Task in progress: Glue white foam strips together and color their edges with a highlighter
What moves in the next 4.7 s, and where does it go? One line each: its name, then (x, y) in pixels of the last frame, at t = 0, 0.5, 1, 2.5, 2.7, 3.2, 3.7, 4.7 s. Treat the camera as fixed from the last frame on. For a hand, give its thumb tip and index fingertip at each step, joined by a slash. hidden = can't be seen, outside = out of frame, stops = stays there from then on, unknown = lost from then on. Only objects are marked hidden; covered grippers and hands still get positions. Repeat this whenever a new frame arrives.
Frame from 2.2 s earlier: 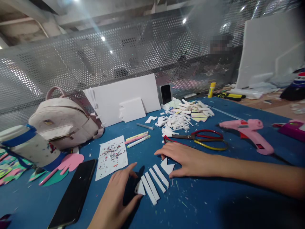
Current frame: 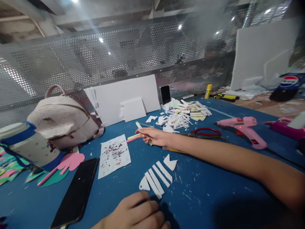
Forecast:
white highlighter with green end: (143, 132) (142, 135) (143, 134) (144, 137) (143, 136) (139, 137) (138, 137) (136, 133)
right hand: (136, 130)/(134, 133) (136, 131)/(134, 134) (137, 130)/(135, 134) (138, 132)/(134, 135) (136, 134)/(134, 136) (136, 137)/(134, 140) (135, 138)/(133, 141) (131, 134)/(131, 137)

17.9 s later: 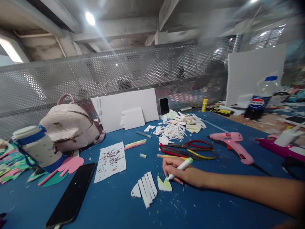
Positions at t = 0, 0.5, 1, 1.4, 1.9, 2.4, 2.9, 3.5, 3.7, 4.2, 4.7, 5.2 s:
right hand: (163, 168)/(167, 175) (163, 169)/(167, 174) (170, 156)/(164, 166) (164, 161)/(171, 175) (163, 161)/(171, 174) (165, 171)/(174, 176) (165, 173)/(175, 178) (163, 175)/(171, 177) (163, 174)/(171, 179) (164, 167)/(172, 179) (165, 164)/(174, 179) (165, 161)/(174, 177)

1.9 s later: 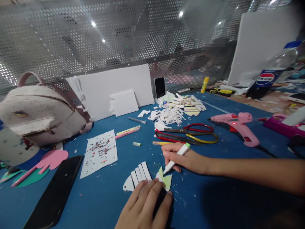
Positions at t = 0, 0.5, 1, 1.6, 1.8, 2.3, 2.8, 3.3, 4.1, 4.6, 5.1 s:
white highlighter with green end: (177, 158) (180, 163) (180, 165) (177, 163) (178, 164) (178, 160) (179, 160) (178, 158) (178, 156) stops
left hand: (170, 225)/(172, 193) (170, 222)/(171, 195) (169, 220)/(171, 195) (170, 221)/(170, 196) (169, 219)/(170, 195) (165, 218)/(170, 192) (165, 217)/(170, 193) (166, 219)/(170, 193) (166, 216)/(169, 191) (166, 216)/(170, 191) (167, 218)/(170, 193)
right hand: (160, 152)/(169, 165) (162, 162)/(173, 167) (162, 166)/(174, 169) (160, 168)/(169, 168) (160, 167)/(169, 170) (161, 159)/(170, 171) (163, 155)/(172, 170) (163, 152)/(172, 168) (162, 148)/(173, 166) (163, 146)/(174, 165) (162, 144)/(174, 164)

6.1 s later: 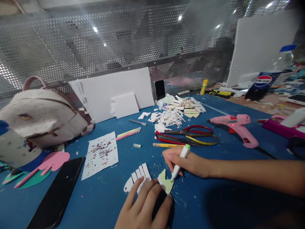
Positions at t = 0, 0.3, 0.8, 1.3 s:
white highlighter with green end: (181, 162) (177, 158) (183, 160) (189, 166)
foam fish tail piece: (165, 183) (166, 182) (167, 184) (172, 185)
left hand: (166, 215)/(170, 197) (166, 211)/(169, 196) (165, 211)/(168, 195) (162, 212)/(165, 189)
right hand: (165, 156)/(175, 172) (162, 156)/(167, 166) (166, 154)/(176, 172) (173, 161)/(184, 181)

